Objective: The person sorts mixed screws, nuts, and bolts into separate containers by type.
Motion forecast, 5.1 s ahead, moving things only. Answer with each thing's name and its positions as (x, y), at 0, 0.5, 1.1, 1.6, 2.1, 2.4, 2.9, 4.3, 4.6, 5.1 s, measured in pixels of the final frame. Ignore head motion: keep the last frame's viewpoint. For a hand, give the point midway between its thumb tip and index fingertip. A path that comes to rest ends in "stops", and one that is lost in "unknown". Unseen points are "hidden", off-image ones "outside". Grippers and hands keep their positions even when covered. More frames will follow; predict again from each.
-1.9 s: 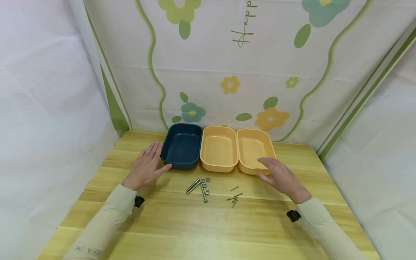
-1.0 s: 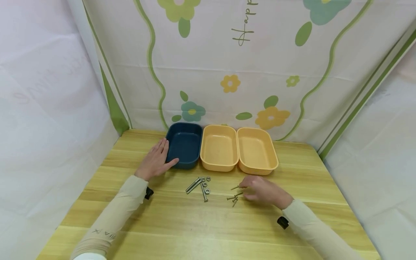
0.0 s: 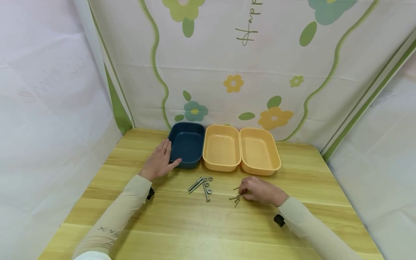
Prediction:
small dark screw: (240, 195) (242, 192) (238, 182) (230, 170) (216, 160) (208, 154) (196, 147) (191, 149) stops
right hand: (242, 198) (243, 194) (240, 184) (232, 172) (218, 163) (211, 157) (196, 149) (231, 168) (236, 179) (239, 186)

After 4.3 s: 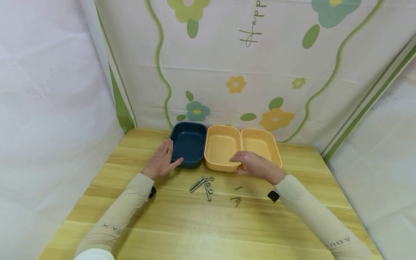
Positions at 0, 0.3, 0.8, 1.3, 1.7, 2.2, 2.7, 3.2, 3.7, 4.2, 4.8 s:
small dark screw: (239, 188) (239, 188) (239, 188) (239, 188) (241, 188) (242, 179) (234, 169) (219, 160) (207, 152) (196, 147) (180, 149)
right hand: (233, 168) (238, 179) (240, 186) (239, 190) (242, 191) (242, 181) (236, 171) (221, 162) (208, 155) (198, 150) (195, 144)

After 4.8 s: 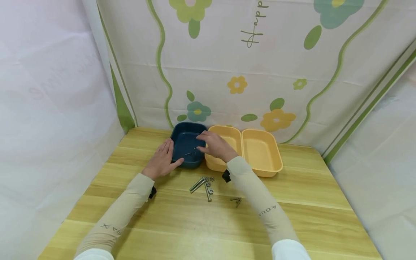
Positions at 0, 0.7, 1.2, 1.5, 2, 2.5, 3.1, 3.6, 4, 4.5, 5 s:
small dark screw: (234, 199) (234, 199) (234, 199) (234, 199) (234, 199) (232, 196) (231, 188) (228, 177) (220, 165) (206, 153) (196, 149)
right hand: (196, 145) (218, 150) (231, 170) (235, 183) (234, 197) (234, 200) (232, 190) (230, 178) (221, 167) (206, 155) (194, 149)

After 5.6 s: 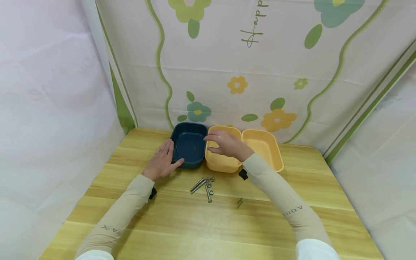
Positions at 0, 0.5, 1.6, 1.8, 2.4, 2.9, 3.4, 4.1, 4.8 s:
small dark screw: (240, 201) (240, 201) (240, 201) (240, 201) (239, 199) (239, 190) (236, 179) (218, 164) (197, 155)
right hand: (205, 146) (226, 161) (242, 200) (242, 201) (239, 202) (240, 193) (237, 182) (219, 166) (198, 157)

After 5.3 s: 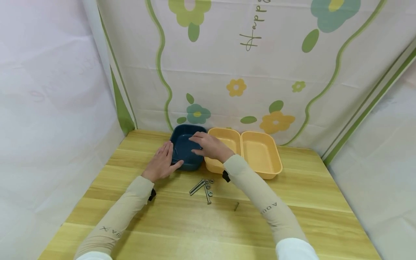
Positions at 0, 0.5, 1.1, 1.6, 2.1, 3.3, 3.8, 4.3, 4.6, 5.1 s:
small dark screw: (237, 207) (237, 207) (237, 207) (237, 207) (237, 207) (232, 190) (229, 178) (220, 167) (212, 159) (202, 152)
right hand: (190, 147) (207, 149) (225, 174) (232, 189) (235, 205) (234, 195) (230, 180) (221, 169) (215, 161) (202, 154)

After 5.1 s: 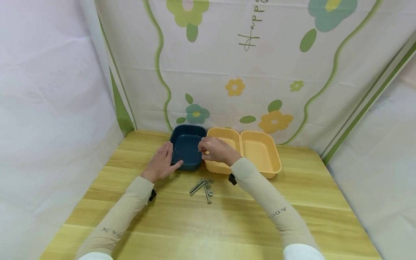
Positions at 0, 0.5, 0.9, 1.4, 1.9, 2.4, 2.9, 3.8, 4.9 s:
small dark screw: (202, 152) (192, 150) (179, 151) stops
right hand: (201, 154) (192, 151) (200, 143) (216, 141) (231, 147) unknown

